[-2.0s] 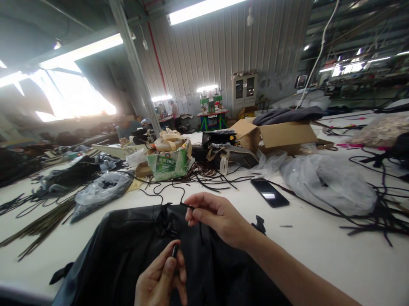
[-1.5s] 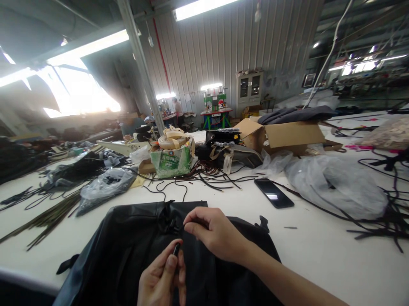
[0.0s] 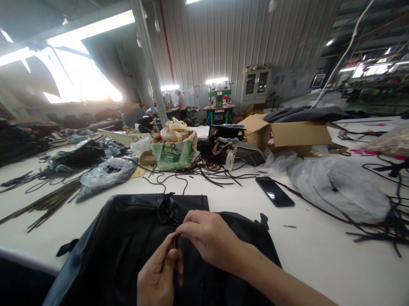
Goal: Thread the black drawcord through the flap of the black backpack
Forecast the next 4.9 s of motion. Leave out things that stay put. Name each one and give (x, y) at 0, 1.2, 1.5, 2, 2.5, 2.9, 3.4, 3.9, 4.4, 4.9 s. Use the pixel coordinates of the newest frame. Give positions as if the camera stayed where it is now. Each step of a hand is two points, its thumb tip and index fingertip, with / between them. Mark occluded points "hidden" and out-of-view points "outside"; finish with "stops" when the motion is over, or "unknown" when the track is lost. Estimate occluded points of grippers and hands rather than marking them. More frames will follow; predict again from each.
right hand: (186, 233)/(179, 237) (180, 236)/(179, 236) (179, 236)/(180, 236) (180, 233)/(181, 235) (182, 234)/(177, 236) (181, 235)/(180, 239) (180, 235)/(179, 239) (180, 239)/(181, 244) (179, 240)/(182, 246) (177, 240)/(183, 248)

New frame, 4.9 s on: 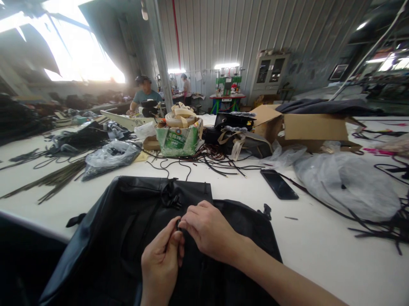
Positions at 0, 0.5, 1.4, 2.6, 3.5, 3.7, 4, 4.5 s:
black drawcord: (181, 224) (184, 224) (185, 244) (183, 223) (180, 225) stops
left hand: (179, 231)/(178, 220) (180, 232)/(180, 220) (178, 223)/(179, 214) (177, 226)/(178, 218) (177, 228)/(178, 219) stops
right hand: (182, 221)/(187, 230) (189, 226)/(188, 233) (191, 298)/outside (191, 226)/(185, 229) (188, 230)/(186, 236) (188, 230)/(185, 235) (188, 227)/(183, 229) (188, 226)/(185, 233)

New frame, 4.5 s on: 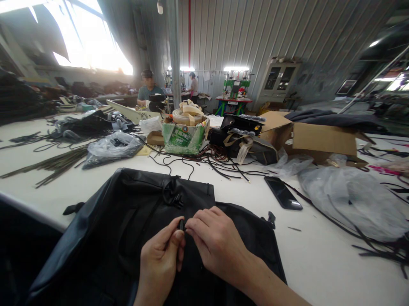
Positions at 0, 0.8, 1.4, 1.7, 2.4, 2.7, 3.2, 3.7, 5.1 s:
black drawcord: (185, 227) (186, 229) (187, 231) (187, 231) (188, 231) (188, 231) (188, 229) (186, 230) (161, 245)
small black cord lock: (181, 225) (182, 226) (184, 228) (184, 228) (184, 230) (184, 229) (184, 228) (184, 233) (179, 247)
left hand: (181, 231)/(181, 220) (182, 232)/(185, 220) (181, 235)/(186, 221) (181, 234)/(186, 221) (180, 238)/(186, 222) (180, 237)/(185, 221) (184, 237)/(185, 220) (182, 224)/(183, 243) (144, 245)/(150, 254)
right hand: (191, 227)/(188, 233) (191, 230)/(192, 242) (194, 230)/(191, 240) (192, 229)/(189, 237) (194, 229)/(190, 239) (194, 229)/(190, 239) (194, 228)/(191, 236) (192, 231)/(188, 238) (173, 258)/(171, 243)

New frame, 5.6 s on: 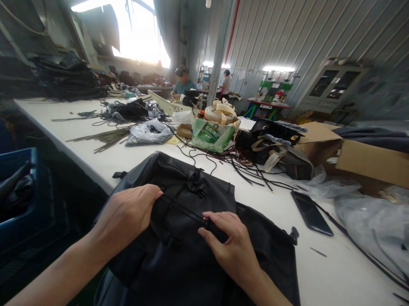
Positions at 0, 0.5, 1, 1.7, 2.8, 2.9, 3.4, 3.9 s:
black drawcord: (183, 208) (184, 208) (184, 211) (187, 214) (190, 209) (194, 209) (197, 213) (208, 220)
small black cord lock: (208, 224) (210, 223) (209, 227) (210, 228) (211, 221) (211, 220) (206, 222) (220, 230)
left hand: (158, 195)/(158, 201) (157, 190)/(156, 198) (157, 195)/(154, 203) (155, 195)/(152, 203) (167, 185)/(174, 196) (170, 190)/(178, 193) (201, 203)/(203, 204) (196, 202)/(197, 204)
right hand: (203, 229)/(202, 218) (206, 230)/(204, 219) (206, 236)/(203, 225) (207, 237)/(204, 225) (204, 222)/(201, 227) (205, 220)/(202, 225) (205, 217)/(200, 225) (224, 202)/(227, 191)

